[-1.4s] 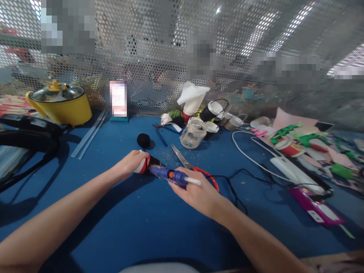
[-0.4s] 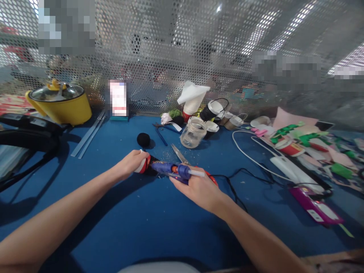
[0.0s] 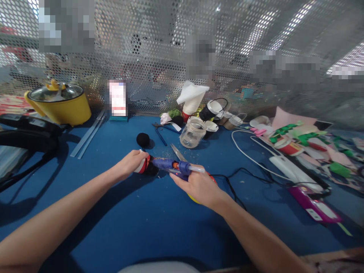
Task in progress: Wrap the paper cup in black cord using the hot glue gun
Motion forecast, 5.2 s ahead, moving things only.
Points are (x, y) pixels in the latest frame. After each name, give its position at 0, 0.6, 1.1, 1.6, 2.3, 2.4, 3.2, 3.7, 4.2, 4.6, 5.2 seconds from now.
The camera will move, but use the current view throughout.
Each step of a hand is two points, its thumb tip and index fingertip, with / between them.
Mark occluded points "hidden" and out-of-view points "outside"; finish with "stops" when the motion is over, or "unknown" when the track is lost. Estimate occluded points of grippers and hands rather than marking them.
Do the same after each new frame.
blue hot glue gun: (176, 167) (177, 163) (177, 164) (176, 165) (173, 174) (173, 172) (176, 161) (176, 160) stops
right hand: (173, 173)/(174, 175) (173, 170)/(174, 173) (174, 171)/(176, 175) (174, 171)/(174, 173) (171, 179)/(174, 181) (171, 178)/(173, 179) (172, 168)/(178, 174) (173, 167)/(180, 176) (173, 167)/(181, 175) (174, 168)/(183, 178) (173, 166)/(181, 174)

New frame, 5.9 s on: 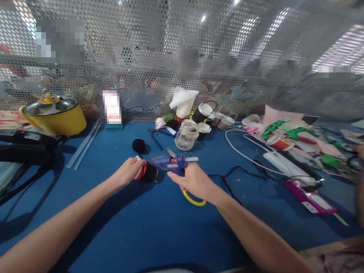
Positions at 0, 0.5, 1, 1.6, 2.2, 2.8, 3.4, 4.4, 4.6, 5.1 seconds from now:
blue hot glue gun: (172, 164) (172, 167) (180, 159) (200, 121) (200, 127) stops
red and white paper cup wrapped in black cord: (146, 171) (145, 171) (145, 170) (145, 171) (147, 172) (156, 177) (150, 174) (159, 180) stops
left hand: (147, 160)/(145, 168) (146, 160)/(143, 169) (145, 160)/(141, 168) (145, 160)/(142, 168) (147, 161)/(143, 169) (158, 179)/(152, 191) (150, 160)/(151, 167) (159, 169)/(155, 183) stops
right hand: (170, 172)/(178, 181) (170, 175)/(178, 183) (176, 172)/(182, 176) (195, 123)/(196, 129) (205, 122)/(207, 131) (149, 158)/(144, 159) (165, 141)/(163, 144) (161, 145)/(161, 148) (158, 147)/(160, 152) (161, 146)/(162, 150)

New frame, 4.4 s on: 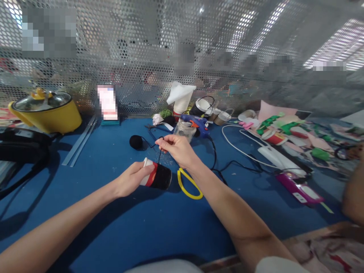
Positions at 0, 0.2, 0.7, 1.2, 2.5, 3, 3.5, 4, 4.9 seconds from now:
red and white paper cup wrapped in black cord: (156, 175) (157, 175) (157, 175) (158, 175) (145, 158) (147, 160) (148, 160) stops
left hand: (156, 165)/(152, 178) (155, 166)/(148, 178) (154, 165)/(149, 178) (155, 168)/(146, 181) (137, 148)/(141, 150) (139, 149)/(144, 152) (140, 149)/(145, 152) (140, 150)/(144, 153) (143, 148)/(148, 156)
right hand: (157, 141)/(158, 144) (155, 143)/(157, 148) (158, 142)/(159, 146) (152, 150)/(155, 154) (148, 169)/(149, 141) (150, 167)/(152, 144) (151, 167)/(154, 147) (151, 168)/(155, 148) (155, 156)/(158, 144)

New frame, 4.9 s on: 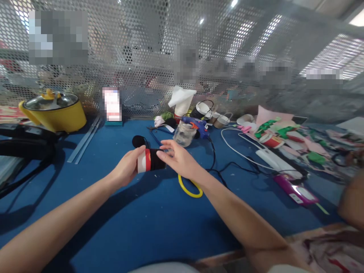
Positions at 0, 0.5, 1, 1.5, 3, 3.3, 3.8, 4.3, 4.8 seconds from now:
blue hot glue gun: (196, 124) (196, 124) (196, 124) (196, 124) (196, 124) (196, 124) (196, 124) (196, 123) (207, 125)
red and white paper cup wrapped in black cord: (151, 160) (157, 167) (154, 173) (155, 176) (156, 178) (154, 177) (153, 176) (153, 178) (150, 175)
left hand: (146, 146)/(151, 154) (155, 149)/(156, 164) (152, 159)/(153, 168) (153, 162)/(156, 171) (155, 163)/(155, 175) (157, 166)/(154, 177) (151, 165)/(149, 177) (152, 167)/(143, 178) (150, 164)/(142, 175)
right hand: (158, 154)/(160, 143) (163, 176)/(163, 156) (173, 167)/(170, 160) (168, 173)/(168, 177) (169, 171)/(172, 176) (164, 175)/(170, 180) (176, 161)/(179, 171) (196, 119)/(197, 130) (196, 138)/(194, 136)

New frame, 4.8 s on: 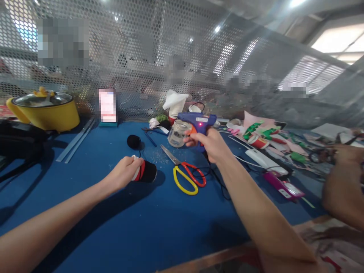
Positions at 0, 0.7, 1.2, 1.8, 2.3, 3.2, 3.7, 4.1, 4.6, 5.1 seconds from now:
blue hot glue gun: (199, 122) (172, 176) (168, 182) (167, 187) (168, 187) (171, 182) (170, 182) (173, 179) (176, 174) (175, 172)
right hand: (190, 134)/(188, 132) (166, 184)/(171, 188) (167, 187)/(169, 191) (167, 192)/(168, 193) (167, 192)/(169, 194) (168, 188)/(171, 190) (168, 187)/(173, 191) (169, 186)/(174, 191) (171, 182)/(177, 192) (170, 180)/(177, 190)

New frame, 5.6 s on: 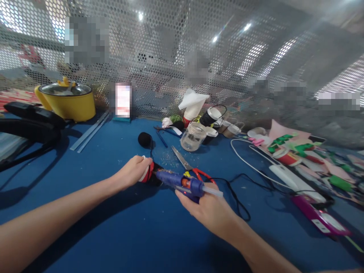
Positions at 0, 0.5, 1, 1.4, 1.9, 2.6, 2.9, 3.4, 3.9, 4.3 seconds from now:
blue hot glue gun: (184, 184) (179, 191) (183, 184) (185, 175) (185, 171) (186, 171) (185, 168) (189, 170) (194, 159) (212, 122)
right hand: (179, 189)/(183, 197) (177, 195)/(179, 201) (178, 191)/(181, 197) (179, 183)/(185, 193) (178, 178)/(185, 191) (180, 180)/(187, 194) (180, 177)/(184, 190) (183, 180)/(188, 193) (189, 172)/(191, 178) (206, 127)/(204, 134)

